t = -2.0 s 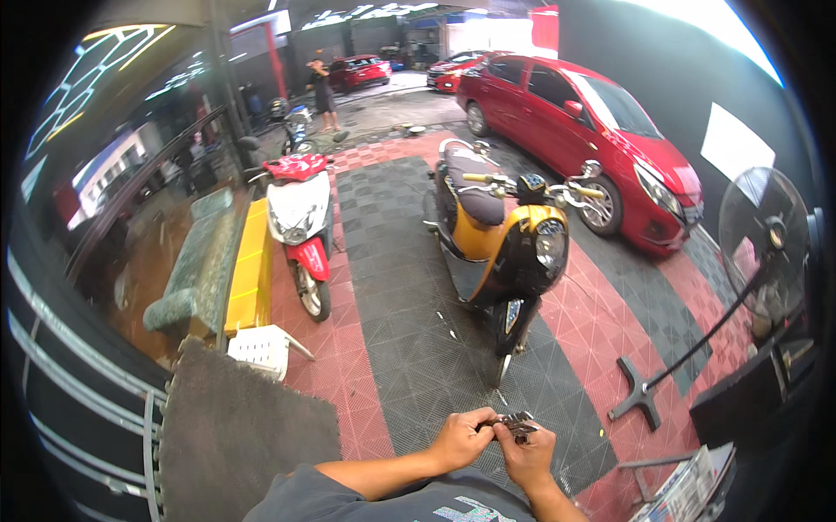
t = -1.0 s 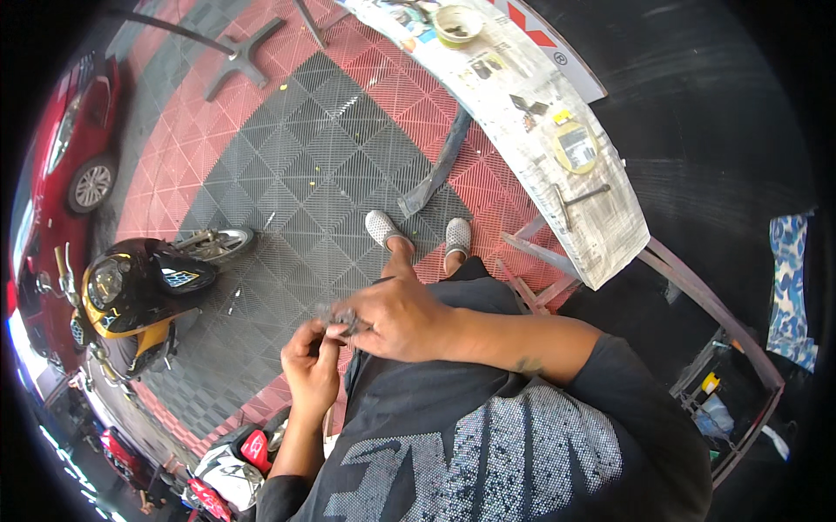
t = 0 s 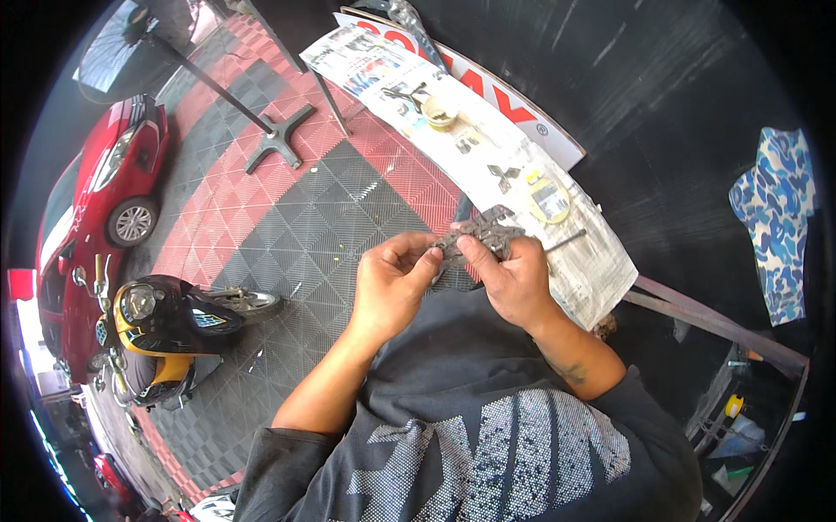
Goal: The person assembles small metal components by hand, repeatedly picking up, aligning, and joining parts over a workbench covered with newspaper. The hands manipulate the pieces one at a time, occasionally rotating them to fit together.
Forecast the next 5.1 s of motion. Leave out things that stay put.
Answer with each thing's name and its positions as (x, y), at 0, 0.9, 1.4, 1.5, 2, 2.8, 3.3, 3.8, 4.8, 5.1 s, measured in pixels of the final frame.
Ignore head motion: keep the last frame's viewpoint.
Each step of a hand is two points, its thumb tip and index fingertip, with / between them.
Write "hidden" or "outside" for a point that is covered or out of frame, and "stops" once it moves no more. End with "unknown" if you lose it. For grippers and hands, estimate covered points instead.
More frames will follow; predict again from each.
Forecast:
bunch of chrome car lettering emblems: (478, 235) (400, 159) (417, 161) (422, 152) (444, 157) (441, 177) (483, 159) (540, 144) (529, 155) (521, 151)
left hand: (437, 254)/(440, 246) (371, 198)/(374, 182) (387, 190)/(396, 181) (389, 197)/(397, 179) (402, 196)/(387, 170) (393, 206)/(390, 197) (315, 165)/(334, 176) (466, 141)/(471, 137) (475, 165)/(473, 157) (470, 170)/(463, 164)
right hand: (462, 244)/(459, 237) (378, 168)/(378, 163) (403, 166)/(403, 160) (407, 153)/(403, 155) (425, 152)/(417, 156) (413, 191)/(414, 195) (461, 152)/(456, 152) (521, 137)/(515, 128) (501, 152)/(500, 150) (498, 149)/(496, 153)

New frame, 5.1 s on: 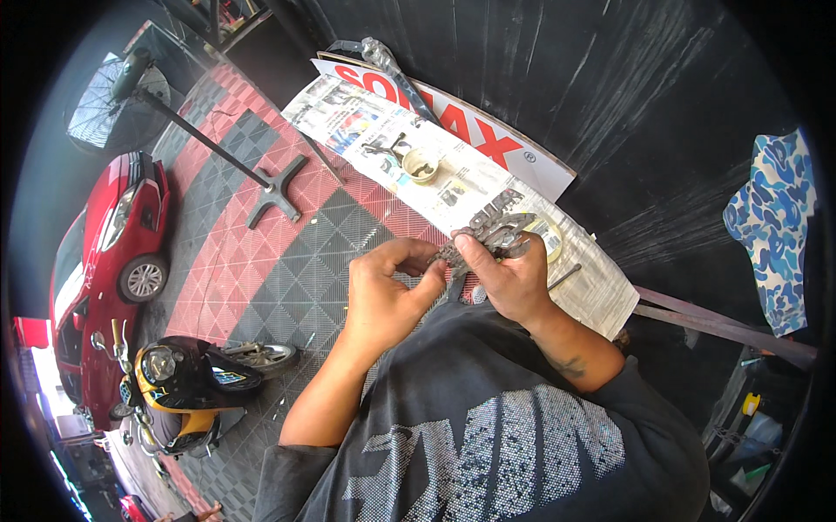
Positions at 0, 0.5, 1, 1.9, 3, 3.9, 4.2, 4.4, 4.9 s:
bunch of chrome car lettering emblems: (486, 235) (473, 255) (468, 255) (459, 259) (461, 260) (446, 282) (447, 252) (445, 248) (464, 240)
left hand: (436, 263)/(430, 256) (423, 276)/(422, 273) (420, 290)/(415, 279) (410, 295)/(408, 289) (410, 301)/(413, 296) (407, 283)/(400, 280) (394, 278)/(391, 275) (395, 288)/(391, 283) (370, 297)/(379, 312)
right hand: (461, 239)/(461, 242) (441, 265)/(443, 265) (443, 259)/(442, 264) (425, 277)/(431, 282) (432, 275)/(435, 277) (413, 288)/(414, 280) (428, 247)/(412, 272) (427, 250)/(420, 278) (443, 238)/(434, 250)

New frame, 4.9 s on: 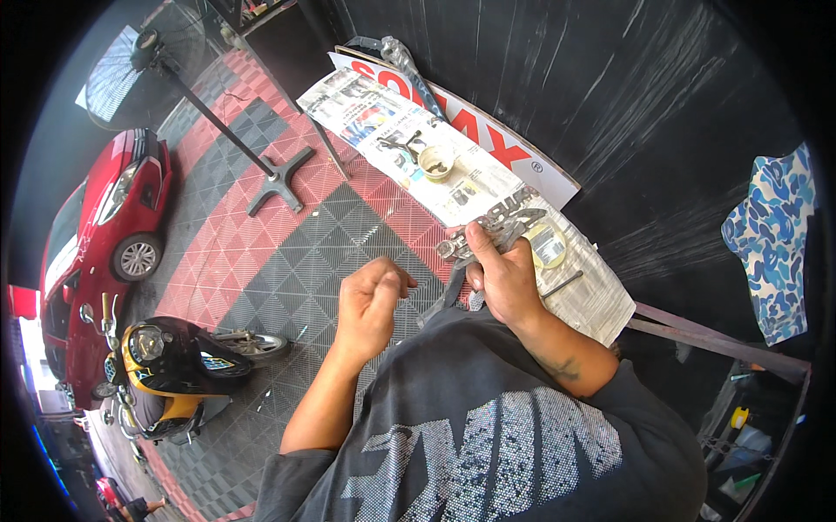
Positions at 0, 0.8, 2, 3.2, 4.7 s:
bunch of chrome car lettering emblems: (491, 227) (491, 235) (480, 272) (485, 262) (472, 268)
left hand: (393, 277)/(399, 293) (383, 273)/(394, 273) (426, 271)/(426, 258) (427, 267)/(428, 264) (428, 277)/(428, 264)
right hand: (471, 224)/(461, 235) (463, 236)/(445, 239) (438, 272)/(436, 254) (440, 265)/(435, 255) (434, 270)/(431, 258)

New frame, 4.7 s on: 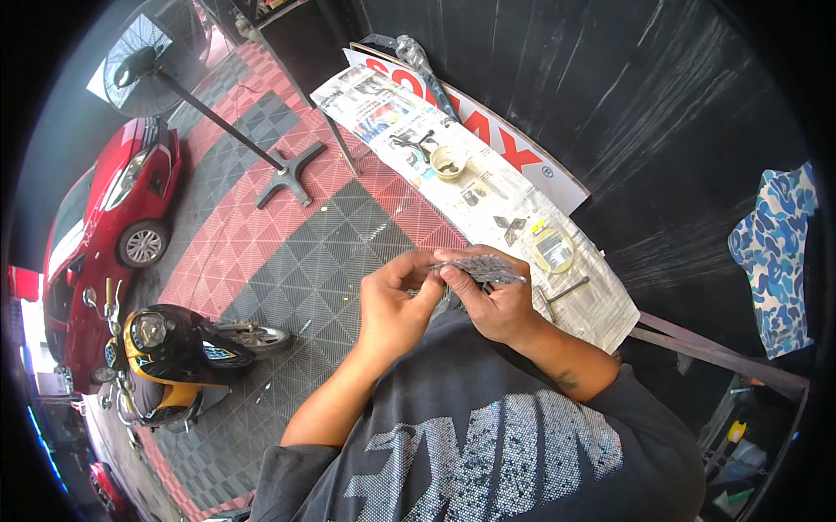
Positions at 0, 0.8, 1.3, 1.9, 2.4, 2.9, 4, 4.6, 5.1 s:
bunch of chrome car lettering emblems: (482, 268) (494, 238) (486, 240) (536, 200) (525, 220) (513, 232) (494, 255) (491, 246) (482, 247)
left hand: (438, 274)/(438, 261) (435, 279)/(440, 262) (431, 290)/(443, 281) (437, 322)/(427, 325) (448, 266)/(444, 252) (456, 270)/(453, 258) (445, 286)/(449, 283) (439, 280)/(446, 273) (433, 291)/(437, 287)
right hand: (445, 268)/(442, 255) (467, 244)/(459, 261) (457, 255)/(469, 287) (509, 200)/(492, 210) (490, 226)/(477, 225) (476, 248)/(470, 245) (458, 276)/(458, 269) (458, 264)/(458, 260) (453, 265)/(459, 271)

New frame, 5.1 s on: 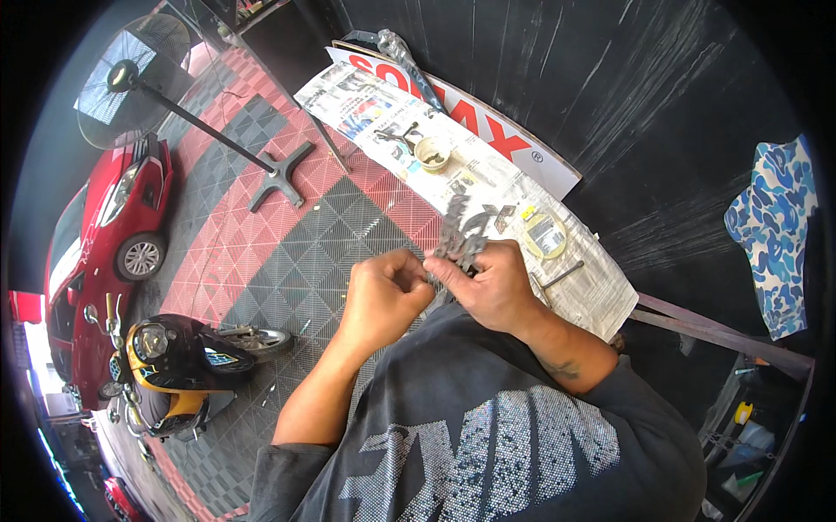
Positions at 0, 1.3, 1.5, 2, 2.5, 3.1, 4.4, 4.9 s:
bunch of chrome car lettering emblems: (461, 238) (412, 289) (404, 293) (411, 290) (424, 271) (423, 274) (471, 245) (511, 233)
left hand: (416, 285)/(419, 280) (399, 314)/(401, 312) (392, 316)/(397, 316) (391, 300)/(392, 311) (402, 293)/(402, 293) (404, 286)/(403, 287) (419, 261)/(418, 256) (402, 248)/(400, 243)
right hand: (430, 258)/(439, 263) (400, 310)/(410, 300) (397, 316)/(420, 308) (398, 307)/(412, 302) (406, 288)/(421, 287) (409, 289)/(408, 274) (435, 254)/(433, 242) (466, 237)/(459, 227)

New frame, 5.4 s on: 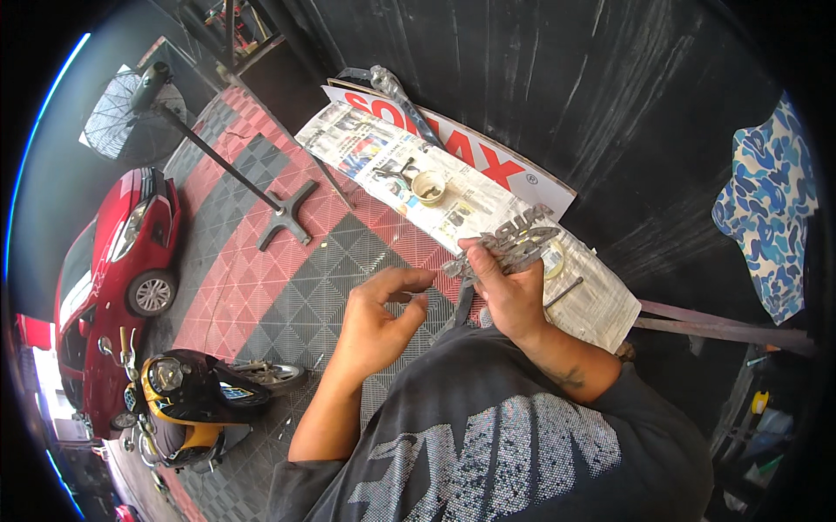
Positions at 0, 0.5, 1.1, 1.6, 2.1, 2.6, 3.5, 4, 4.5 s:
bunch of chrome car lettering emblems: (504, 244) (482, 295) (488, 246) (483, 246) (479, 250) (475, 261) (448, 290) stops
left hand: (425, 295)/(427, 278) (428, 291)/(425, 277) (426, 287)/(423, 280) (441, 289)/(436, 289) (424, 292)/(427, 282) (429, 293)/(428, 290) (413, 310)/(415, 317) stops
right hand: (470, 251)/(462, 245) (444, 291)/(446, 271) (458, 254)/(449, 249) (451, 269)/(444, 273) (452, 263)/(443, 266) (437, 276)/(434, 272) (423, 309)/(425, 297) stops

